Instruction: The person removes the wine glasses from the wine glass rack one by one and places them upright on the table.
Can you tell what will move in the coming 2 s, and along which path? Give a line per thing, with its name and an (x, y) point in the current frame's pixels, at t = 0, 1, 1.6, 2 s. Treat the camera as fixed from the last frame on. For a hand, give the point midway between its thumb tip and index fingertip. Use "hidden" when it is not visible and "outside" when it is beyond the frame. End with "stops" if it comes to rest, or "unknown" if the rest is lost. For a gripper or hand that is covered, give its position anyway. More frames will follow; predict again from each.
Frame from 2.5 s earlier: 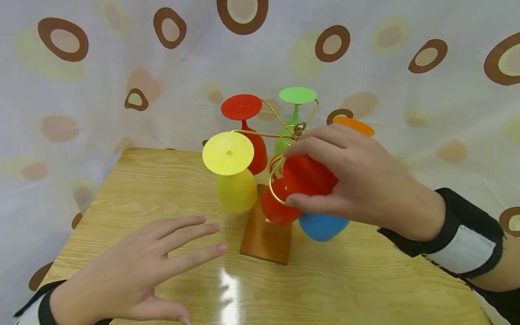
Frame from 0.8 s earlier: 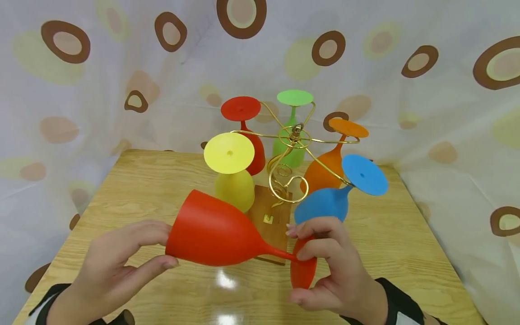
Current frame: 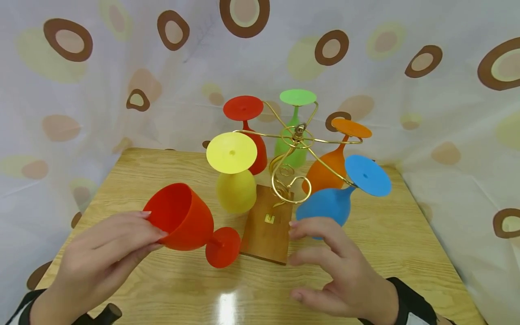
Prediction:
red plastic wine glass: (188, 223) (170, 218) stops
left hand: (172, 243) (172, 230) stops
right hand: (295, 275) (300, 268) (301, 270) (307, 266)

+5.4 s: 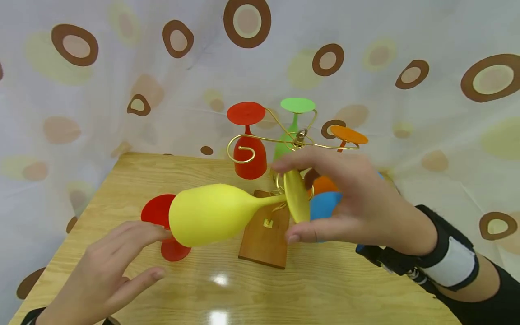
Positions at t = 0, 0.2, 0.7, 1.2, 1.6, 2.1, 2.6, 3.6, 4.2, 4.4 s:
yellow plastic wine glass: (225, 212) (222, 217) (216, 226) (212, 239) (211, 236) (200, 237) (199, 241) (205, 252) stops
left hand: (180, 250) (182, 249) (181, 249) (185, 255) (184, 255) (185, 254) (197, 254) (205, 266) stops
right hand: (283, 205) (290, 214) (301, 251) (289, 263) (279, 258) (281, 254) (297, 252) (324, 244) (338, 241) (351, 239)

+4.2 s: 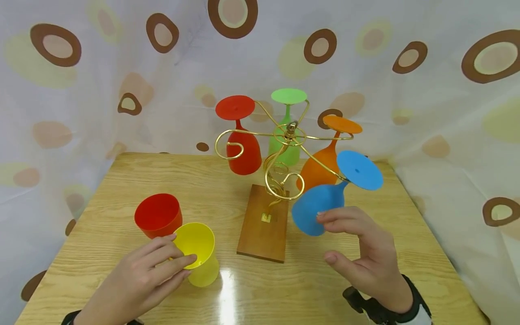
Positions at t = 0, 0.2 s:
right hand: (329, 237) (342, 235)

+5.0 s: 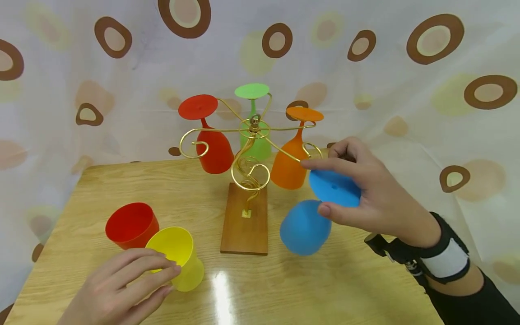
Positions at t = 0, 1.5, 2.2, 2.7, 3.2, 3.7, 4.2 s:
blue plastic wine glass: (309, 222) (257, 236) (235, 234) (221, 241) (222, 243) (226, 251) (227, 255)
left hand: (189, 280) (222, 265) (207, 256) (197, 256) (214, 260) (226, 264) (230, 269)
right hand: (316, 188) (316, 195) (298, 243) (293, 235) (302, 227) stops

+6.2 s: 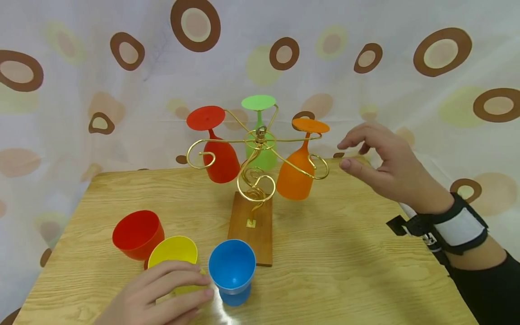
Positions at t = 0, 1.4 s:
right hand: (341, 157) (306, 127)

